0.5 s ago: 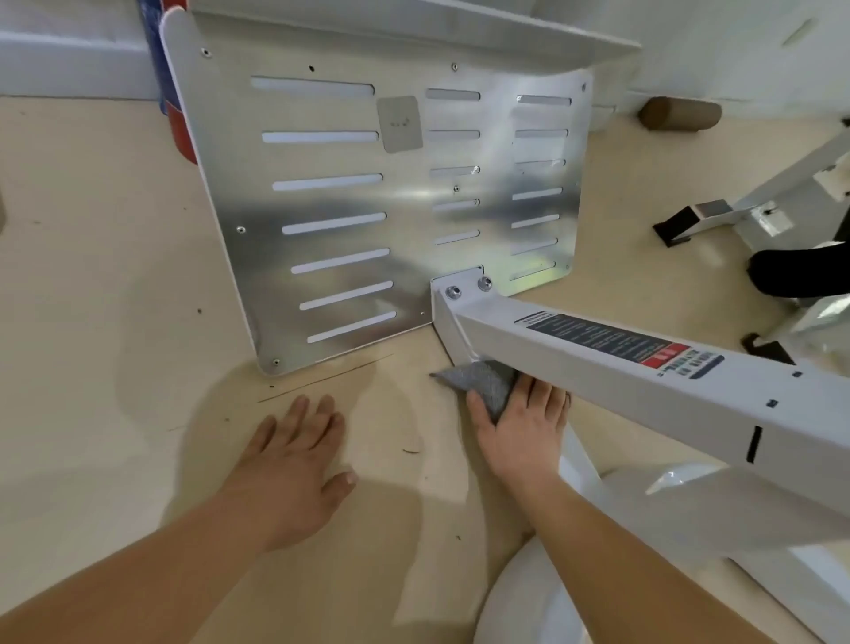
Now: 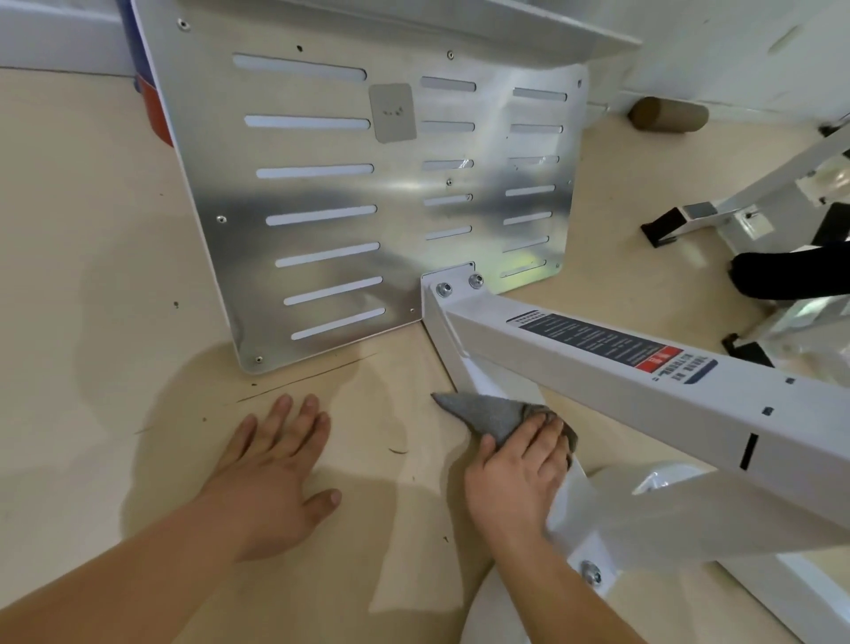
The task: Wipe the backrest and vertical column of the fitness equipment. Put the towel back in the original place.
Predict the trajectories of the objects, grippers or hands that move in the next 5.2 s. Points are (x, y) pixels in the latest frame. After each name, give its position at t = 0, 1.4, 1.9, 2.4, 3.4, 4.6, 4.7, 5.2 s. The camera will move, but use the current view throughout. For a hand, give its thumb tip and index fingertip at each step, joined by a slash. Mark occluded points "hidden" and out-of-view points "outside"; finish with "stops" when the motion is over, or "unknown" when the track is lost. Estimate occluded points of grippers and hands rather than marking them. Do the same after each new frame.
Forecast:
gray towel: (502, 417) (439, 449) (468, 548) (161, 509) hidden hidden hidden hidden
left hand: (336, 486)/(322, 408) (327, 486)/(323, 406) (336, 528)/(341, 464) (130, 484)/(128, 478) unknown
right hand: (493, 434)/(548, 415) (438, 474)/(447, 419) (477, 519)/(501, 551) (199, 466)/(186, 464) unknown

